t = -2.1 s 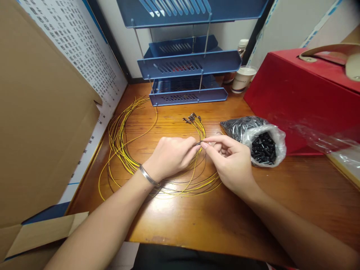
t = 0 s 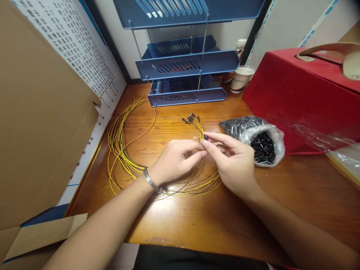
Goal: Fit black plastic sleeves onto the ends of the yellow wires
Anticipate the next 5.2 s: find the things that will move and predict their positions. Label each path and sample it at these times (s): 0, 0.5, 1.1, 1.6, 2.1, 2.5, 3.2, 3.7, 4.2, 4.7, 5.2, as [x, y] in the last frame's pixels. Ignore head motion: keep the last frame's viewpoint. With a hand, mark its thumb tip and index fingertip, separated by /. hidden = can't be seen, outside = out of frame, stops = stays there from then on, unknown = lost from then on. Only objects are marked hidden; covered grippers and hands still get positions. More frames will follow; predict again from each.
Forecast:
left hand: [205, 153]/[204, 159] [205, 154]/[199, 161] [205, 157]/[198, 163] [199, 143]/[198, 143] [198, 141]/[198, 143] [198, 141]/[198, 144] [198, 143]/[199, 144] [198, 143]/[198, 144] [196, 145]/[200, 137] [196, 145]/[197, 142] [196, 145]/[195, 142]
right hand: [204, 143]/[202, 135] [205, 143]/[205, 134] [205, 143]/[205, 136] [204, 143]/[203, 135] [204, 144]/[200, 138] [204, 144]/[199, 138] [204, 144]/[201, 138] [201, 145]/[199, 139] [201, 144]/[204, 136] [201, 145]/[202, 141] [201, 146]/[200, 143]

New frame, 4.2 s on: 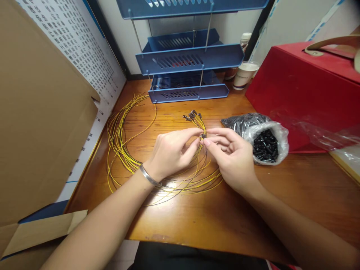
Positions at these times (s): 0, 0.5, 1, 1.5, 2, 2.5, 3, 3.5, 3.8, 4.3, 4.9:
black plastic sleeve: [203, 136] [203, 136] [203, 137] [202, 138] [201, 137] [180, 119] [195, 128] [182, 123] [183, 123] hidden hidden
left hand: [198, 142]/[202, 134] [198, 142]/[199, 139] [198, 141]/[197, 139] [197, 144]/[203, 135] [197, 142]/[199, 136] [176, 123]/[176, 117] [180, 128]/[176, 121] [196, 147]/[189, 149] [174, 132]/[173, 134] [156, 125]/[144, 127] [202, 153]/[191, 151]
right hand: [203, 141]/[207, 133] [203, 142]/[204, 138] [203, 143]/[202, 140] [204, 142]/[202, 140] [202, 143]/[204, 137] [190, 154]/[195, 154] [202, 136]/[201, 139] [213, 129]/[214, 120] [209, 133]/[211, 123] [205, 136]/[211, 126] [231, 130]/[228, 133]

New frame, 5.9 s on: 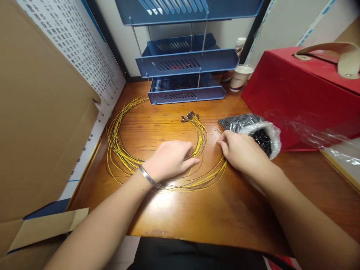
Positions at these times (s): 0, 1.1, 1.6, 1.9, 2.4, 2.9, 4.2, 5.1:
yellow and black wire: [218, 170] [215, 171] [211, 169] [210, 170] [194, 153] [184, 135] [201, 154] [191, 134]
left hand: [200, 161]/[186, 159] [200, 145]/[200, 145] [194, 138]/[195, 140] [204, 147]/[194, 152] [193, 134]/[190, 145] [193, 136]/[189, 151] [203, 150]/[189, 161] [201, 140]/[187, 157]
right hand: [222, 141]/[221, 143] [207, 144]/[203, 143] [204, 145]/[202, 142] [207, 146]/[204, 153] [199, 154]/[209, 164] [197, 159]/[210, 167] [201, 170]/[213, 176] [198, 173]/[208, 179]

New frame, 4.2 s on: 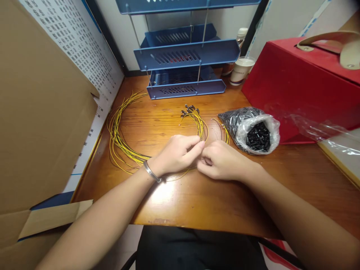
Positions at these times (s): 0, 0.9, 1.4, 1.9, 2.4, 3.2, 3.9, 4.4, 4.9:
yellow and black wire: [201, 147] [191, 127] [186, 125] [185, 121] [194, 125] [194, 122] [191, 122] [196, 121] [196, 118]
left hand: [204, 143]/[189, 153] [201, 132]/[187, 149] [202, 131]/[188, 149] [206, 134]/[191, 153] [214, 159]/[193, 163] [208, 147]/[195, 159] [211, 151]/[199, 161] [212, 154]/[193, 161] [211, 152]/[193, 159]
right hand: [201, 163]/[213, 168] [198, 166]/[208, 171] [199, 165]/[209, 172] [198, 166]/[209, 171] [199, 165]/[210, 171] [199, 161]/[207, 167] [198, 160]/[203, 166] [197, 162]/[204, 168] [197, 162]/[202, 169]

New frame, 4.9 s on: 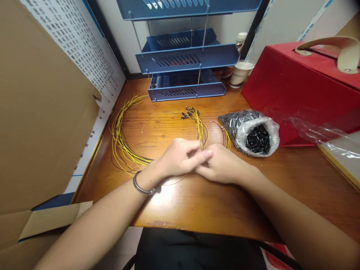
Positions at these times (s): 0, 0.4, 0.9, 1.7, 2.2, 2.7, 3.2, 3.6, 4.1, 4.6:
yellow and black wire: [196, 120] [183, 109] [207, 111] [194, 101] [212, 105] [207, 101] [186, 89] [214, 106] [221, 113] [220, 108]
left hand: [211, 154]/[193, 161] [203, 137]/[190, 153] [205, 144]/[191, 157] [200, 134]/[188, 152] [216, 167]/[192, 166] [198, 140]/[192, 151] [188, 120]/[188, 129] [207, 145]/[191, 157] [207, 149]/[190, 158] [209, 148]/[193, 158]
right hand: [197, 164]/[202, 171] [200, 165]/[209, 172] [199, 163]/[205, 171] [199, 164]/[210, 173] [198, 166]/[205, 172] [198, 164]/[210, 169] [199, 163]/[210, 168] [199, 162]/[206, 168] [197, 162]/[204, 169] [198, 162]/[201, 168]

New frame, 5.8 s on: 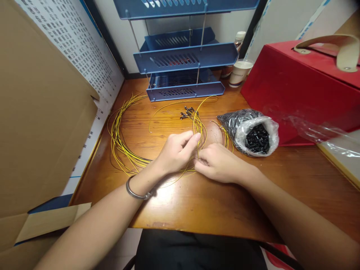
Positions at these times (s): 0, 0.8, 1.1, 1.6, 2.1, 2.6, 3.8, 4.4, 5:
yellow and black wire: [214, 97] [221, 113] [222, 112] [225, 110] [223, 110] [245, 112] [250, 113] stops
left hand: [202, 139]/[187, 151] [208, 150]/[190, 158] [205, 150]/[190, 159] [204, 145]/[188, 154] [203, 140]/[189, 152] [200, 138]/[193, 150] [201, 141]/[201, 141] [200, 140]/[200, 142] [200, 139]/[197, 144]
right hand: [197, 162]/[205, 171] [194, 161]/[198, 167] [195, 161]/[204, 169] [197, 162]/[205, 167] [197, 161]/[210, 167] [203, 136]/[208, 146] [205, 135]/[212, 146] [204, 137]/[208, 145] [203, 139]/[207, 146]

